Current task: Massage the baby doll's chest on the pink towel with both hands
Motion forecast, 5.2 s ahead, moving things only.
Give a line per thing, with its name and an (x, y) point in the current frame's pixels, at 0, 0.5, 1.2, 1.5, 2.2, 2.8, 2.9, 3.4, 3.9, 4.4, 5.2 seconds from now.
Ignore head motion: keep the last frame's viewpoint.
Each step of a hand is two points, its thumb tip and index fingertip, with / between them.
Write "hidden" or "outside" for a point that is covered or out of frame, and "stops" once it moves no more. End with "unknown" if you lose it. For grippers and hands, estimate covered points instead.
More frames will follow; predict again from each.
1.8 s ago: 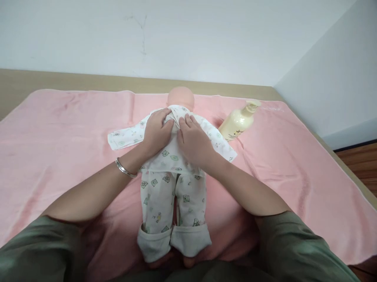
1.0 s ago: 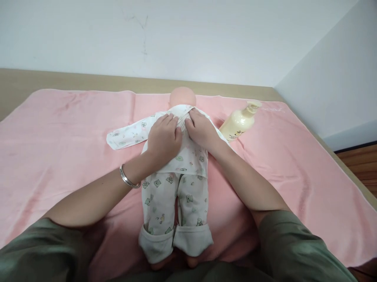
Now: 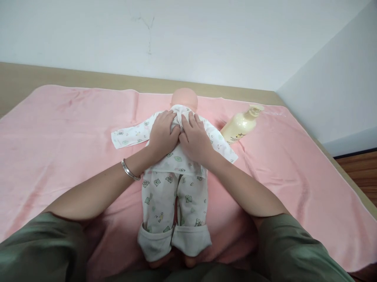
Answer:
left hand: (175, 126)/(179, 115) (174, 118)/(179, 114) (176, 120)/(176, 111) (175, 121)/(176, 112) (175, 123)/(173, 114) (178, 123)/(178, 116) (176, 123)/(176, 115) (177, 127)/(178, 117) (178, 128)/(181, 116) (171, 122)/(176, 113) (171, 121)/(177, 118)
right hand: (181, 130)/(180, 115) (176, 137)/(178, 119) (186, 120)/(189, 109) (184, 120)/(189, 110) (182, 122)/(185, 109) (184, 117)/(188, 114) (183, 120)/(187, 115) (185, 118)/(189, 111) (184, 120)/(186, 114) (181, 124)/(184, 110) (182, 125)/(183, 110)

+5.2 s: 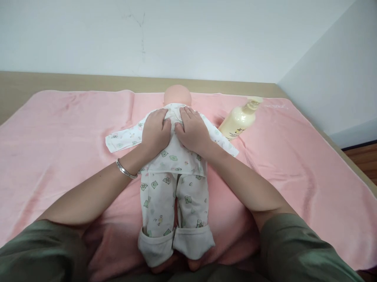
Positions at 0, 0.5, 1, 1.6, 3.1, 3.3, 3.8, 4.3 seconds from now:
left hand: (168, 119)/(174, 116) (169, 118)/(170, 111) (170, 122)/(171, 110) (167, 118)/(173, 110) (171, 125)/(174, 112) (169, 121)/(172, 109) stops
right hand: (179, 123)/(180, 107) (175, 125)/(179, 114) (179, 121)/(183, 109) (180, 124)/(179, 112) (184, 115)/(179, 115) (181, 121)/(180, 110) (179, 120)/(182, 106) (178, 122)/(181, 107)

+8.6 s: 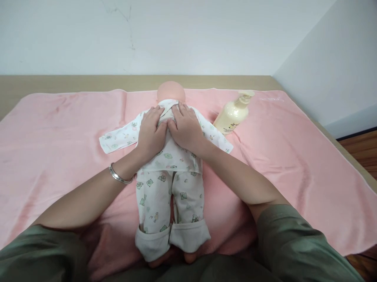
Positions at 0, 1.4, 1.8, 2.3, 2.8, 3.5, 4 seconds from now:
left hand: (164, 121)/(167, 107) (160, 119)/(164, 109) (160, 120)/(164, 108) (160, 121)/(162, 107) (166, 125)/(166, 112) (152, 111)/(158, 104) (153, 112)/(158, 104)
right hand: (170, 119)/(172, 106) (167, 126)/(169, 109) (170, 125)/(169, 109) (173, 125)/(169, 112) (171, 120)/(173, 106) (169, 122)/(164, 108) (166, 128)/(159, 115)

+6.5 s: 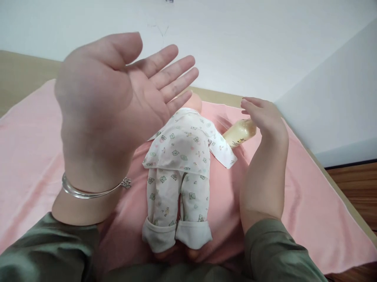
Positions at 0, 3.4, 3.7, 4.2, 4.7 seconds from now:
left hand: (130, 87)/(172, 52) (258, 138)/(270, 116) (190, 110)/(200, 99) (185, 117)/(185, 125) (181, 118)/(186, 119)
right hand: (243, 101)/(241, 98) (216, 112)/(210, 99) (206, 114)/(198, 117) (189, 122)/(186, 114) (185, 128)/(185, 117)

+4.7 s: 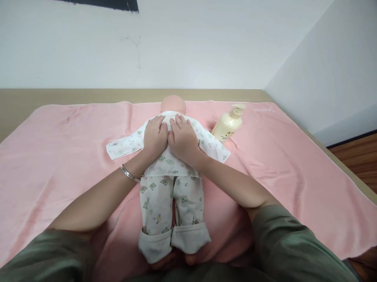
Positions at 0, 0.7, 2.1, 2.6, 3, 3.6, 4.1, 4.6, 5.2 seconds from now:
left hand: (164, 122)/(170, 122) (159, 120)/(163, 116) (158, 117)/(163, 116) (158, 117)/(163, 116) (166, 123)/(166, 114) (169, 127)/(170, 120) (171, 130)/(174, 131) (169, 130)/(172, 134) (165, 124)/(168, 121)
right hand: (170, 131)/(169, 120) (169, 135)/(170, 119) (166, 135)/(161, 121) (163, 142)/(160, 125) (169, 128)/(176, 113) (176, 124)/(182, 120) (176, 124)/(179, 123) (176, 125)/(178, 128) (172, 129)/(177, 131)

